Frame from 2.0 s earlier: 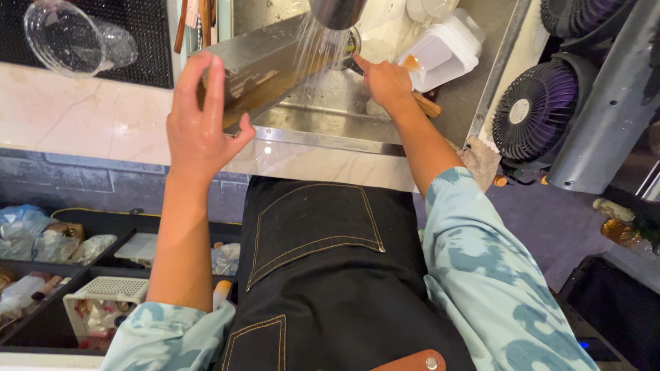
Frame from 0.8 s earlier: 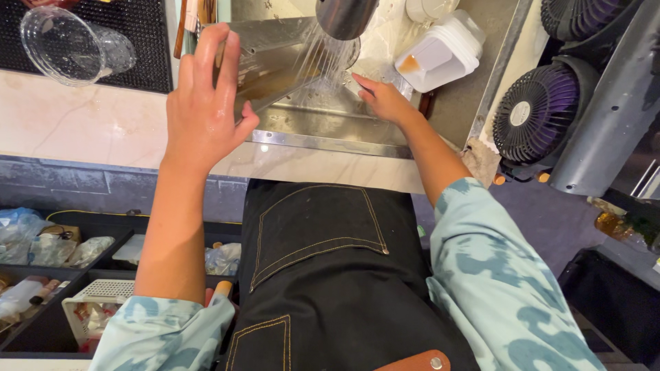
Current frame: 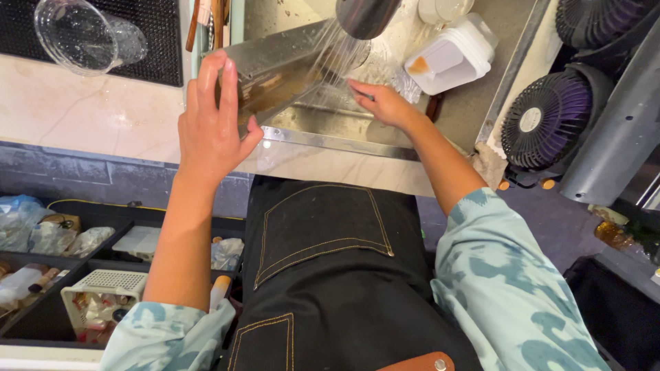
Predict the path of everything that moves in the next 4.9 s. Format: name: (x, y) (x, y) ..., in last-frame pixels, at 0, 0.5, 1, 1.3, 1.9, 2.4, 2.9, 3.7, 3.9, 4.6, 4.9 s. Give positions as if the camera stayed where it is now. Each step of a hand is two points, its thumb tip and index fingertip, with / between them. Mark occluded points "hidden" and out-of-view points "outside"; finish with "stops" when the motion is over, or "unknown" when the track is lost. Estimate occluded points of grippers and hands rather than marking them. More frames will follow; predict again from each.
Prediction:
long metal loaf pan: (284, 68) (288, 80) (293, 81) (297, 79) (306, 37) (350, 23) (351, 15) (307, 81) (306, 82) (301, 83) (301, 86)
metal spatula with wooden handle: (366, 97) (359, 110) (352, 134) (351, 135) (391, 84) (401, 83) (401, 85) (389, 99) (385, 94) (399, 107) (389, 109)
left hand: (247, 122)/(229, 62) (260, 134)/(246, 83) (294, 149)/(275, 86) (296, 154)/(282, 78) (315, 79)/outside (351, 80)/(357, 0) (372, 87)/outside (313, 135)/(282, 63) (306, 141)/(273, 78) (296, 147)/(265, 107) (293, 146)/(263, 109)
right hand: (363, 104)/(354, 87) (344, 109)/(332, 87) (337, 139)/(320, 114) (344, 142)/(326, 122) (379, 85)/(369, 51) (388, 84)/(380, 75) (382, 87)/(381, 73) (362, 94)/(368, 83) (363, 86)/(367, 83) (372, 99)/(374, 88) (368, 104)/(368, 93)

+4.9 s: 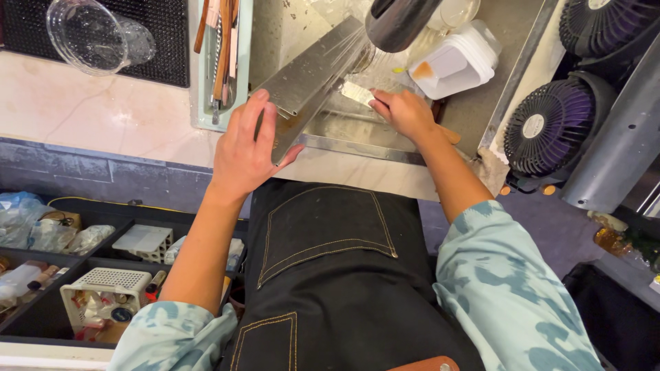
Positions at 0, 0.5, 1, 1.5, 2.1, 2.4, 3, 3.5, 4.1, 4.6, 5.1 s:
long metal loaf pan: (307, 82) (304, 83) (310, 86) (312, 90) (345, 71) (350, 24) (356, 15) (324, 13) (354, 50) (371, 45) (361, 52)
metal spatula with wooden handle: (392, 108) (392, 104) (375, 126) (383, 131) (401, 103) (411, 84) (420, 81) (419, 81) (427, 89) (434, 96) (430, 100)
left hand: (297, 142)/(269, 104) (295, 143)/(269, 106) (303, 144)/(277, 102) (308, 156)/(283, 106) (335, 124)/(350, 41) (347, 83)/outside (357, 72)/outside (322, 47)/outside (355, 96)/(321, 23) (365, 101)/(333, 20) (354, 101)/(324, 30)
right hand: (371, 103)/(371, 92) (370, 101)/(373, 88) (355, 124)/(352, 108) (363, 131)/(357, 113) (380, 102)/(377, 89) (394, 81)/(385, 71) (401, 78)/(394, 59) (395, 77)/(394, 62) (405, 79)/(410, 65) (410, 93)/(412, 71) (410, 100)/(407, 78)

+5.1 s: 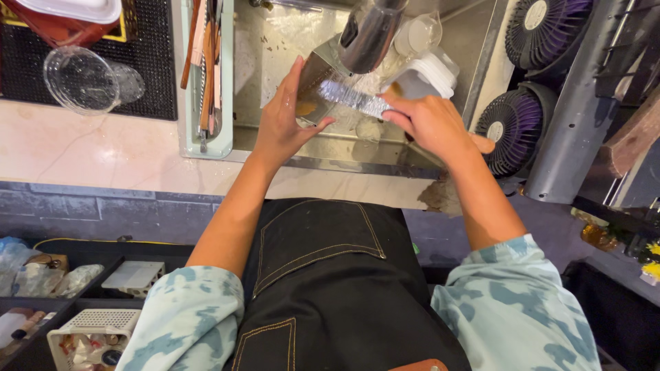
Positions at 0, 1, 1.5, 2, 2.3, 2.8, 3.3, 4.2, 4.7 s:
long metal loaf pan: (335, 77) (352, 73) (361, 76) (364, 75) (363, 77) (355, 77) (350, 80) stops
metal spatula with wooden handle: (404, 115) (420, 111) (425, 119) (434, 123) (433, 125) (447, 110) (441, 112) (456, 109) (451, 103)
left hand: (334, 121)/(300, 61) (371, 113)/(341, 43) (356, 100)/(355, 42) (353, 97)/(360, 41) (350, 100)/(357, 53) (342, 104)/(346, 40) (339, 104)/(343, 49) (338, 107)/(339, 51) (353, 123)/(329, 51)
right hand: (386, 117)/(381, 97) (405, 114)/(397, 90) (412, 124)/(406, 100) (418, 126)/(417, 98) (414, 124)/(412, 96) (427, 97)/(423, 94) (417, 109)/(405, 98) (428, 107)/(408, 91) (419, 108)/(405, 99)

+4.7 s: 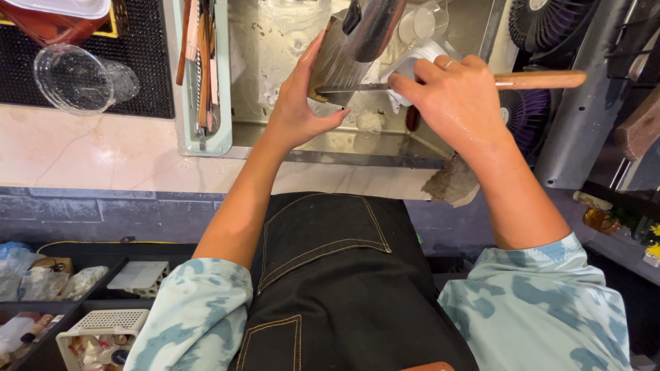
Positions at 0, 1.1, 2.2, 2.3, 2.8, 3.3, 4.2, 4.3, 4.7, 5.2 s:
long metal loaf pan: (342, 64) (289, 53) (277, 40) (272, 39) (266, 62) (254, 78) (297, 79) (322, 76) (370, 88) (385, 96)
metal spatula with wooden handle: (449, 85) (351, 65) (339, 54) (336, 52) (344, 62) (393, 82) (456, 113) (466, 116) (450, 123) (373, 86)
left hand: (348, 110)/(322, 34) (253, 86)/(221, 40) (248, 52)/(206, 3) (251, 60)/(204, 10) (236, 78)/(173, 46) (274, 114)/(198, 81) (211, 108)/(181, 96) (218, 103)/(203, 91) (255, 59)/(262, 53) (282, 55)/(289, 46)
right hand: (415, 91)/(401, 83) (343, 65)/(334, 45) (334, 57)/(330, 39) (336, 57)/(333, 36) (338, 67)/(334, 51) (381, 79)/(385, 70) (457, 125)/(463, 105) (468, 129)/(474, 107) (456, 144)/(459, 110) (377, 98)/(357, 59)

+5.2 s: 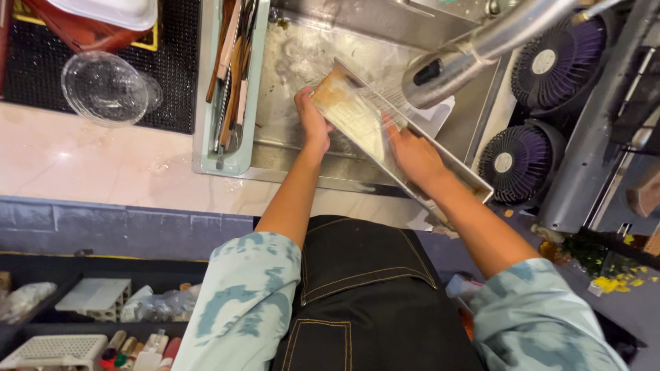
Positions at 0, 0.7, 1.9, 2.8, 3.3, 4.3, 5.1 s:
long metal loaf pan: (397, 142) (389, 138) (390, 136) (389, 135) (389, 135) (384, 131) (383, 128)
metal spatula with wooden handle: (397, 136) (379, 143) (386, 127) (382, 135) (385, 125) (387, 128) (390, 133)
left hand: (306, 95)/(311, 87) (305, 85)/(314, 78) (315, 87)/(307, 73) (311, 85)/(302, 70) (314, 93)/(307, 81) (309, 88)/(302, 72) (307, 82)/(297, 66)
right hand: (399, 147)/(386, 111) (385, 147)/(365, 118) (390, 138)/(379, 100) (388, 143)/(370, 109) (388, 135)/(375, 101) (391, 145)/(378, 108) (396, 150)/(384, 117)

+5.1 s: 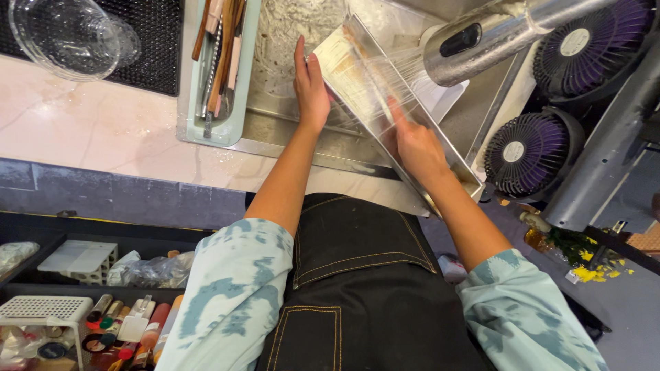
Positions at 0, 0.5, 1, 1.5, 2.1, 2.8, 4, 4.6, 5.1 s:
metal spatula with wooden handle: (399, 117) (400, 118) (399, 117) (399, 118) (400, 119) (405, 123) (403, 128) (416, 126) (421, 128)
right hand: (404, 137)/(394, 99) (404, 135)/(393, 99) (401, 134)/(387, 97) (396, 135)/(386, 100) (402, 136)/(390, 106) (405, 135)/(396, 105) (405, 143)/(394, 112) (413, 138)/(409, 105) (419, 140)/(412, 111)

